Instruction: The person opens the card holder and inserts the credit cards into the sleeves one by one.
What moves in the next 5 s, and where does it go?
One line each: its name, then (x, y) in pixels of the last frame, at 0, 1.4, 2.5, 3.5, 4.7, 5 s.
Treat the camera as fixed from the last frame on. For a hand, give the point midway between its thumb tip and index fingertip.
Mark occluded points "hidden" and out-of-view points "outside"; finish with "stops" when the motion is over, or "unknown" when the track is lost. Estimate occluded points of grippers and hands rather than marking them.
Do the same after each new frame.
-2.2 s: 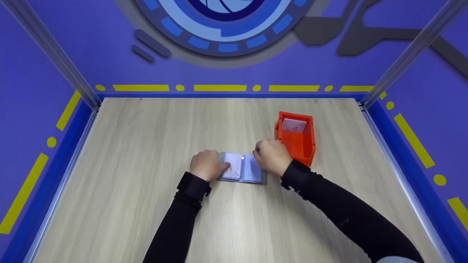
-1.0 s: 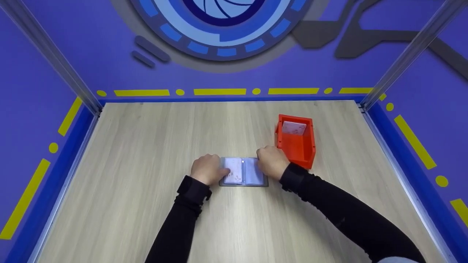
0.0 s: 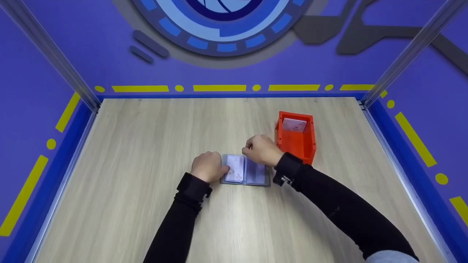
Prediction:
pale pink credit card: (294, 126) (294, 126) (294, 126) (296, 120) (255, 159) (253, 165)
right hand: (247, 155) (257, 147) (309, 123) (312, 119) (269, 172) (267, 177)

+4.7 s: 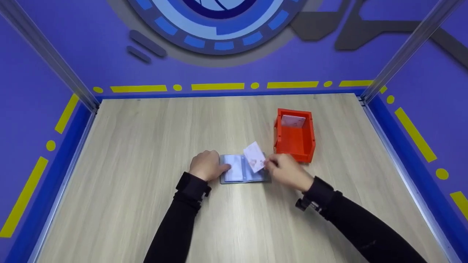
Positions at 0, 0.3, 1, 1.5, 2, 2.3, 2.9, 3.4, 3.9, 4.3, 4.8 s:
pale pink credit card: (254, 157) (252, 163) (245, 164) (242, 165) (239, 165) (237, 166) stops
right hand: (268, 169) (266, 175) (259, 176) (256, 177) (254, 178) (250, 179) (248, 180) (263, 165) (272, 169) (275, 157) (249, 157)

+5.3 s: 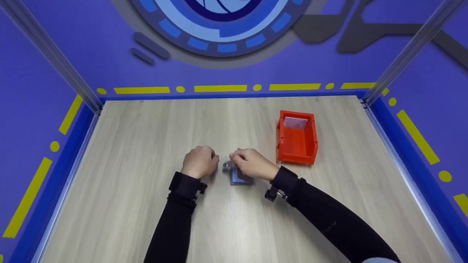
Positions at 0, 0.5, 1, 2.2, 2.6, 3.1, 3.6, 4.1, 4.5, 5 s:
gray card holder with clear sleeves: (241, 172) (242, 170) (243, 169) (242, 167) (250, 148) (248, 152) (239, 166) (245, 169) stops
left hand: (218, 163) (231, 164) (234, 170) (232, 171) (230, 168) (228, 166) (226, 164) (228, 167) (229, 170) (233, 167)
right hand: (236, 164) (247, 173) (252, 171) (250, 163) (256, 150) (251, 157) (240, 174) (260, 166) (260, 173) (260, 176)

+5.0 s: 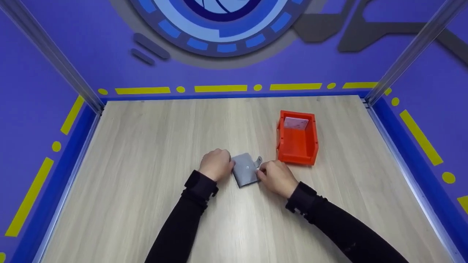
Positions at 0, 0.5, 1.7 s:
left hand: (233, 167) (234, 171) (239, 178)
right hand: (260, 177) (266, 166) (251, 171)

